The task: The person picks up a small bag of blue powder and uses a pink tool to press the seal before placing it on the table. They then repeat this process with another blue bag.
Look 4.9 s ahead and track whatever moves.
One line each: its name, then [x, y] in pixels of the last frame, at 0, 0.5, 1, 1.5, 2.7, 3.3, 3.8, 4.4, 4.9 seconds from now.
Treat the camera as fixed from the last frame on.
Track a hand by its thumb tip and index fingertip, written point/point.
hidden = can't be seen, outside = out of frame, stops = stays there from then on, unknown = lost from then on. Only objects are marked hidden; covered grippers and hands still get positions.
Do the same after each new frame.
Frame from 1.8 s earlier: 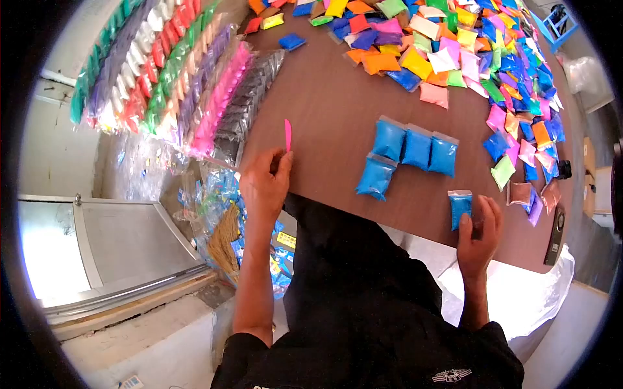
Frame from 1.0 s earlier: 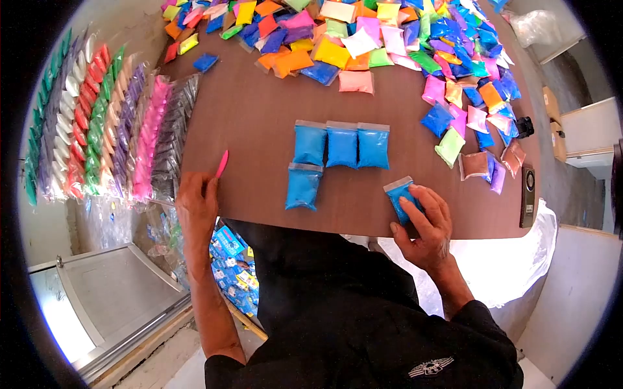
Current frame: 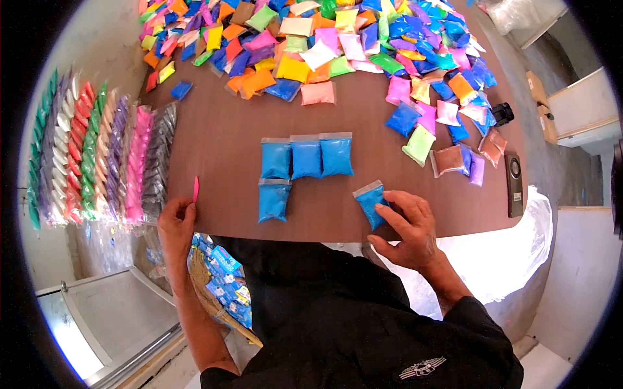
pink plastic knife tool: [196, 192] [202, 202] [188, 203] [369, 218] [375, 216] [371, 217] [373, 221] [373, 219] [369, 225]
small bag of blue powder: [372, 205] [373, 207] [372, 205] [379, 221] stops
left hand: [191, 205]/[189, 202] [197, 217]/[195, 217] [190, 223]/[187, 220] [359, 230]/[359, 221] [366, 225]/[362, 221] [363, 226]/[358, 222] [365, 230]/[361, 228] [365, 225]/[359, 222] [362, 236]/[359, 234]
right hand: [375, 237]/[380, 209] [380, 228]/[383, 206] [376, 232]/[376, 211] [382, 245]/[383, 228] [380, 239]/[382, 224] [380, 234]/[383, 220] [380, 232]/[387, 219] [381, 229]/[389, 218] [389, 220]/[390, 212]

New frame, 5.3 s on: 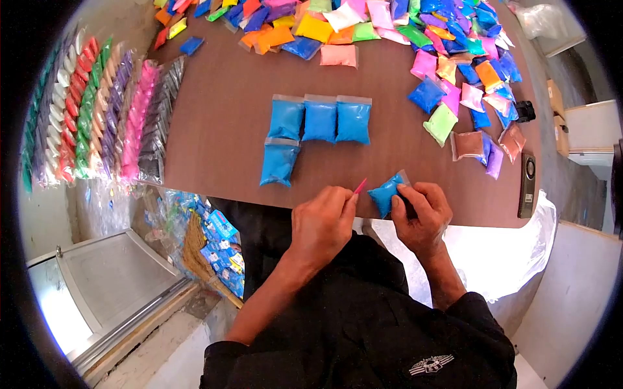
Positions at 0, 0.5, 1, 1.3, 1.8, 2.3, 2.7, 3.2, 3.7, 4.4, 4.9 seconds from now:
pink plastic knife tool: [359, 188] [380, 196] [382, 201] [363, 190] [373, 190] [375, 184] [359, 197] [241, 178] [200, 135] stops
small bag of blue powder: [389, 194] [391, 194] [388, 194] [388, 193] [389, 194] [387, 194] [389, 199] [393, 199] [388, 200] [319, 167] [317, 168]
left hand: [355, 200]/[350, 201] [373, 208]/[370, 206] [373, 213]/[369, 211] [360, 204]/[354, 203] [366, 202]/[360, 202] [367, 196]/[362, 197] [351, 209]/[347, 209] [234, 193]/[230, 194] [198, 143]/[197, 144] stops
right hand: [398, 198]/[404, 188] [398, 197]/[406, 189] [393, 197]/[402, 184] [393, 198]/[404, 186] [391, 200]/[403, 188] [392, 201]/[402, 188] [397, 203]/[401, 188] [397, 212]/[402, 190] [372, 222]/[390, 193] [318, 190]/[311, 168] [325, 192]/[319, 170]

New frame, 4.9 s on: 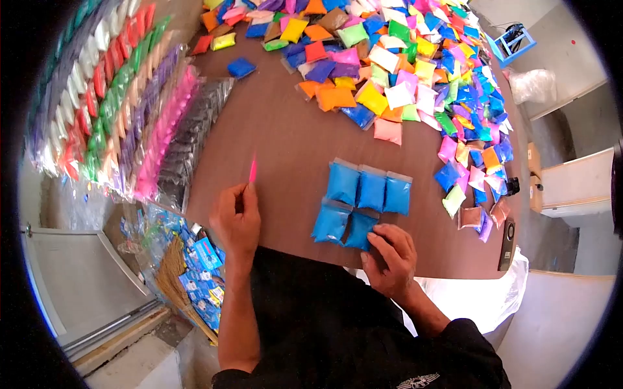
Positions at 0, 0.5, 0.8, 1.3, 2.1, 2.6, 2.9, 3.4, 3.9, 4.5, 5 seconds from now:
pink plastic knife tool: [253, 172] [250, 177] [249, 175] [248, 175] [250, 177] [251, 178] [249, 179] [251, 178] [261, 179] [255, 191] [255, 191]
small bag of blue powder: hidden hidden hidden hidden hidden [403, 82] [398, 78] [452, 84] [448, 197] [334, 287] [317, 288]
small bag of white powder: [399, 95] [399, 95] [399, 95] [399, 95] [399, 92] [410, 114] [416, 127] [425, 147] stops
left hand: [249, 186]/[245, 187] [252, 186]/[249, 185] [253, 184]/[249, 185] [252, 184]/[248, 186] [252, 182]/[249, 187] [250, 184]/[246, 185] [248, 185]/[244, 187] [249, 188]/[246, 188] [261, 191]/[256, 191] [326, 290]/[324, 281] [317, 302]/[311, 296]
right hand: [370, 253]/[373, 235] [378, 255]/[383, 244] [424, 224]/[431, 216] [439, 195]/[443, 190] [408, 114]/[409, 97] [427, 101]/[425, 88] [396, 89]/[408, 74] [452, 97]/[459, 81] [443, 207]/[448, 188] [343, 287]/[332, 284] [329, 298]/[324, 280]

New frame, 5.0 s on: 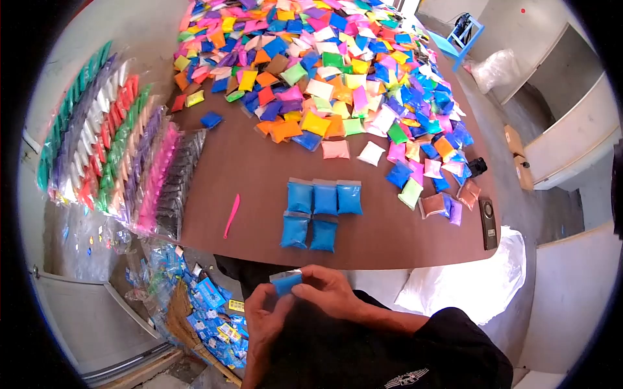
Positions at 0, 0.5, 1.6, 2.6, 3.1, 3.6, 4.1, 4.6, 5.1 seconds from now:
small bag of blue powder: [286, 283] [283, 293] [278, 293] [280, 289] [280, 291] [278, 292] [277, 293] [278, 296] [270, 294]
left hand: [289, 296]/[284, 292] [282, 293]/[282, 292] [280, 296]/[281, 296] [284, 300]/[284, 301] [280, 299]/[280, 303] stops
right hand: [297, 290]/[292, 277] [289, 297]/[282, 287] [282, 284]/[278, 283] [281, 286]/[278, 288] [282, 287]/[277, 286] [280, 289]/[276, 288] [279, 288]/[275, 287] [280, 288]/[276, 289] [277, 290]/[274, 281]

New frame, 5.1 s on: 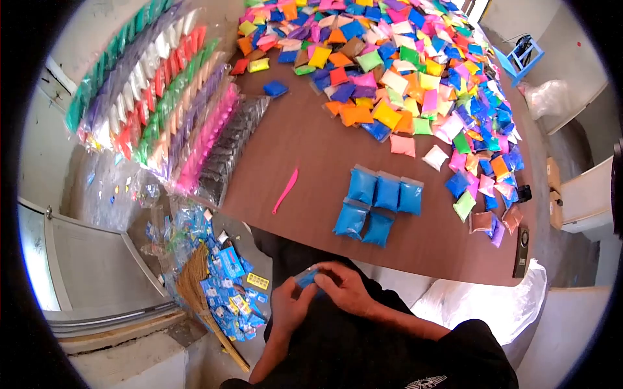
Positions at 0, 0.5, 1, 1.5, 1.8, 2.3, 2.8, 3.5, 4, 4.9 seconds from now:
small bag of blue powder: [309, 280] [316, 278] [329, 267] [359, 244] [364, 258] [338, 277] [321, 290] [320, 288] [316, 285] [314, 286]
left hand: [314, 285]/[310, 286] [318, 293]/[305, 283] [328, 273]/[322, 273] [356, 248]/[352, 247] [363, 256]/[356, 255] [330, 274]/[328, 274] [316, 282]/[313, 281] [314, 281]/[313, 280] [310, 282]/[307, 281] [307, 284]/[303, 288]
right hand: [319, 278]/[316, 268] [322, 283]/[315, 268] [337, 270]/[331, 267] [369, 241]/[368, 247] [371, 255]/[363, 250] [340, 285]/[337, 274] [328, 298]/[325, 289] [325, 291]/[324, 291] [322, 290]/[320, 286] [320, 290]/[319, 287]

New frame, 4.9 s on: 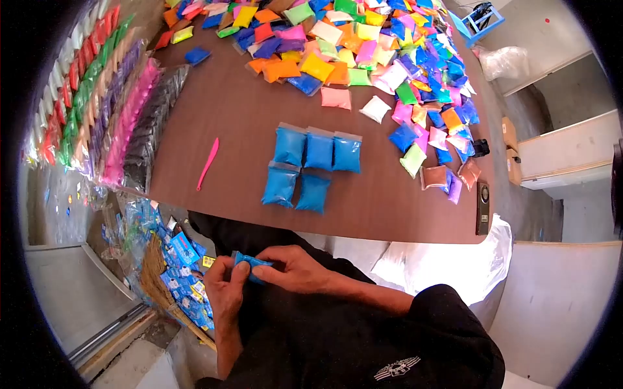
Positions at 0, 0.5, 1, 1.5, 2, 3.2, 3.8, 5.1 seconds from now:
left hand: [244, 265]/[241, 269] [247, 260]/[246, 267] [246, 260]/[247, 260] [251, 261]/[250, 259] [254, 266]/[252, 265] [258, 266]/[257, 271] [246, 261]/[248, 262] [257, 267]/[254, 264]
right hand: [258, 271]/[257, 266] [261, 267]/[258, 263] [263, 265]/[257, 258] [262, 263]/[257, 257] [260, 257]/[258, 253] [261, 255]/[257, 250] [259, 261]/[256, 254] [258, 253]/[255, 251]

